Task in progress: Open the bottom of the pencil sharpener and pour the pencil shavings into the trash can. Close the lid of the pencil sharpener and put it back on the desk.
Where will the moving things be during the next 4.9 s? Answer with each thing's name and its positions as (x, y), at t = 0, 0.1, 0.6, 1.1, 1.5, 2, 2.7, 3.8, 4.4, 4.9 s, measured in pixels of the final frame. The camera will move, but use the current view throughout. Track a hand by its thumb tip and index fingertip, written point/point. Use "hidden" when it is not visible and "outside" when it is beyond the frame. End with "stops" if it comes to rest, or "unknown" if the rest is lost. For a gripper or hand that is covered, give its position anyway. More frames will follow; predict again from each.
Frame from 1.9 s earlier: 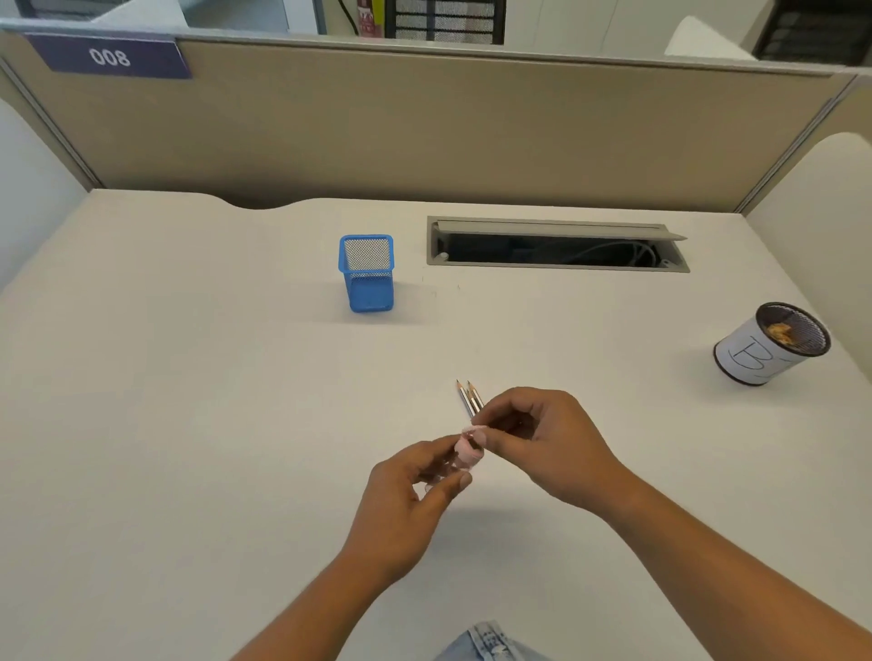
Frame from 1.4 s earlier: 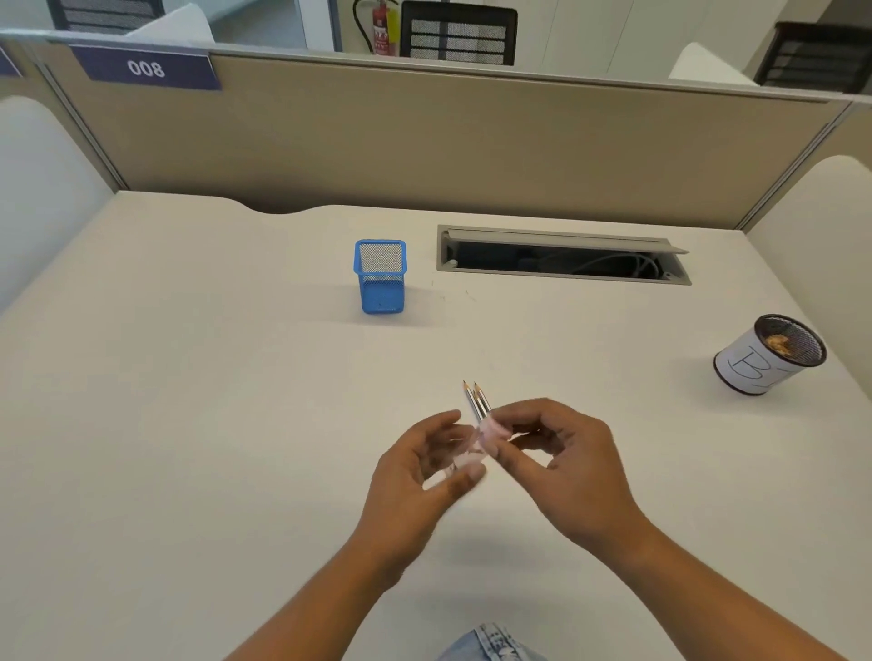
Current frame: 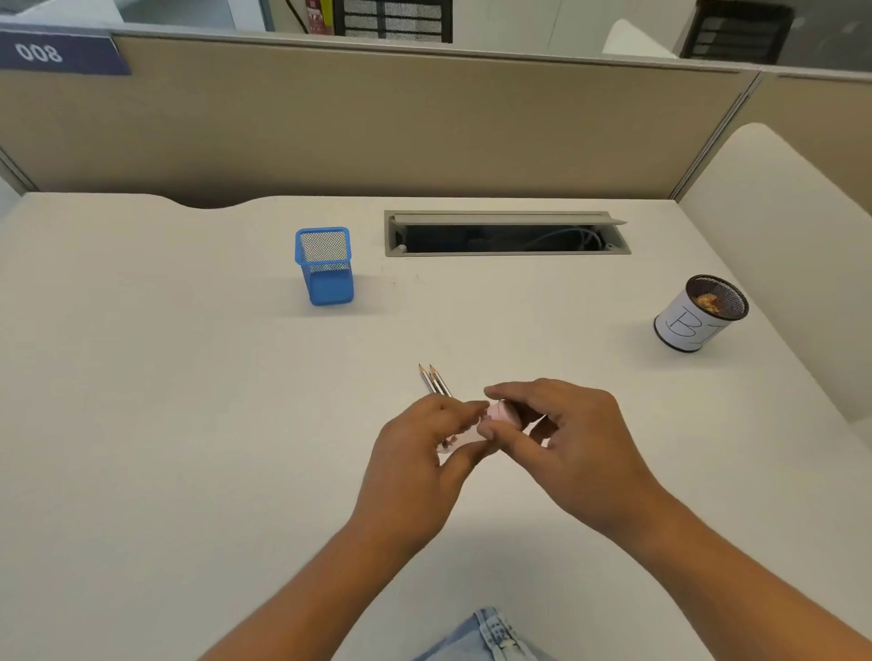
clear pencil sharpener container: (463, 432) (457, 429) (475, 411) (508, 405) (529, 398) (547, 362) (694, 283) (695, 280) (499, 410) (449, 434)
pink pencil sharpener cap: (501, 414) (497, 414) (511, 400) (545, 390) (573, 381) (606, 371) (603, 393) (607, 391) (569, 397) (497, 428)
left hand: (492, 435)/(496, 406) (484, 432)/(490, 403) (497, 415)/(501, 386) (525, 409)/(528, 382) (550, 403)/(550, 373) (561, 372)/(552, 345) (702, 286)/(701, 264) (706, 288)/(712, 270) (515, 427)/(507, 397) (471, 451)/(463, 416)
right hand: (487, 419)/(483, 400) (486, 425)/(480, 405) (509, 405)/(498, 382) (543, 397)/(532, 373) (575, 395)/(565, 366) (605, 368)/(605, 358) (602, 398)/(601, 379) (608, 393)/(606, 379) (572, 416)/(569, 381) (494, 442)/(487, 409)

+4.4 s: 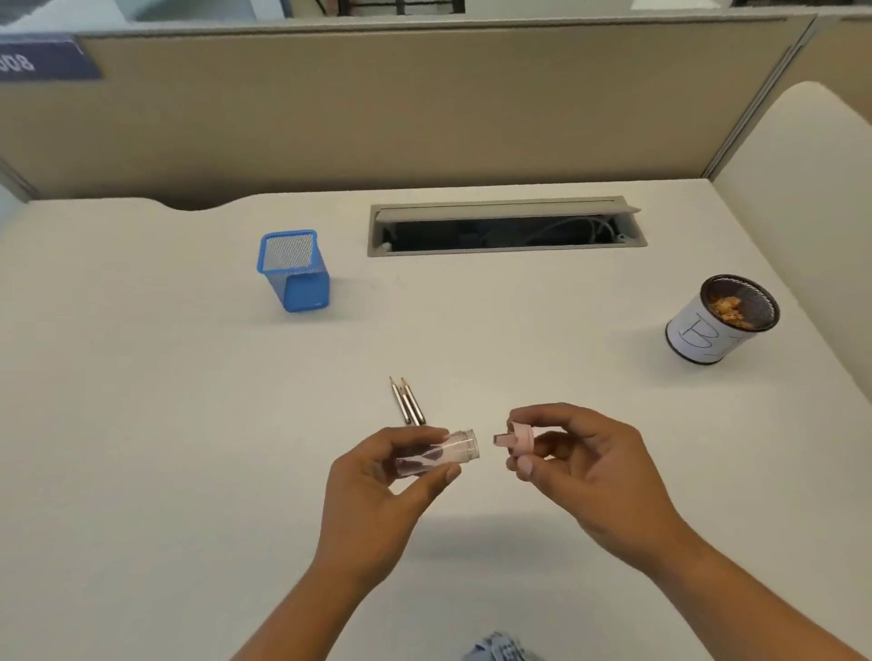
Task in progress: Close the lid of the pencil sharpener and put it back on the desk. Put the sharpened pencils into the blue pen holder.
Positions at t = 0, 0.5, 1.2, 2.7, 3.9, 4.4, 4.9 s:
clear pencil sharpener container: (439, 452) (365, 488) (310, 517) (408, 460) stops
pink pencil sharpener cap: (520, 439) (422, 482) (372, 508) (439, 456) stops
short striped pencil: (399, 399) (399, 399) (399, 399) (399, 399) (379, 380) (311, 292) (274, 260)
short striped pencil: (407, 405) (407, 405) (407, 405) (407, 405) (415, 387) (408, 386) (404, 386)
short striped pencil: (413, 401) (413, 401) (413, 401) (413, 401) (419, 383) (411, 381) (409, 381)
left hand: (453, 473)/(443, 440) (381, 513)/(367, 475) (323, 546)/(315, 503) (397, 468)/(398, 435) (384, 385)/(375, 383) (307, 268)/(314, 267) (273, 241)/(270, 244)
right hand: (519, 464)/(515, 424) (406, 504)/(397, 467) (354, 542)/(337, 503) (436, 466)/(429, 446) (431, 399)/(431, 391) (419, 398)/(421, 385) (417, 398)/(417, 386)

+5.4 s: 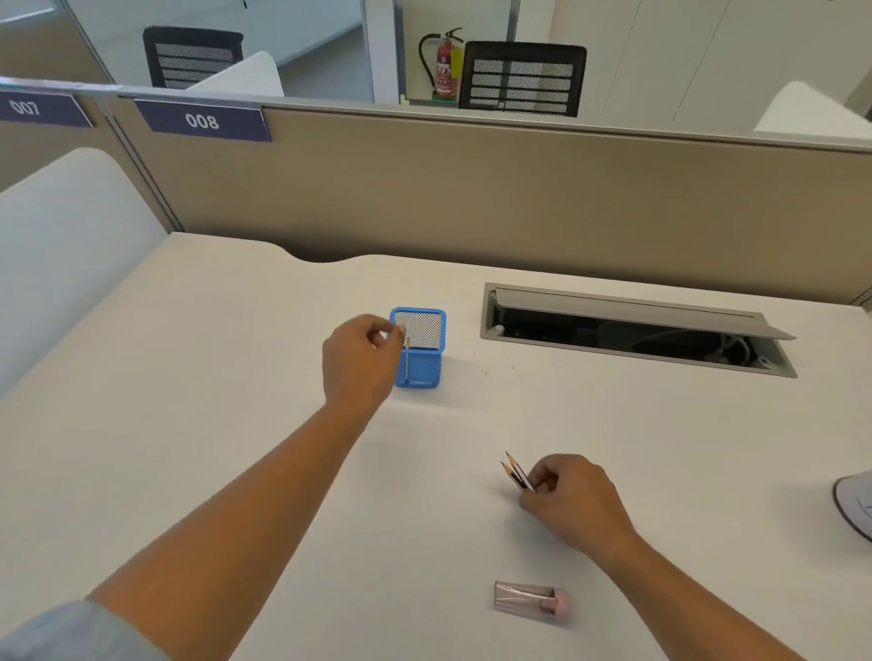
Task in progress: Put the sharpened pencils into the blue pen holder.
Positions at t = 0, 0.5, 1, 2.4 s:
short striped pencil: (515, 477) (448, 396) (408, 331) (411, 350)
short striped pencil: (520, 473) (456, 393) (444, 331) (420, 340)
left hand: (396, 325)/(393, 331) (462, 400)/(463, 401) (408, 313)/(404, 313) (415, 329)/(405, 330)
right hand: (527, 498)/(531, 497) (456, 419)/(457, 420) (442, 341)/(438, 339) (422, 331)/(423, 331)

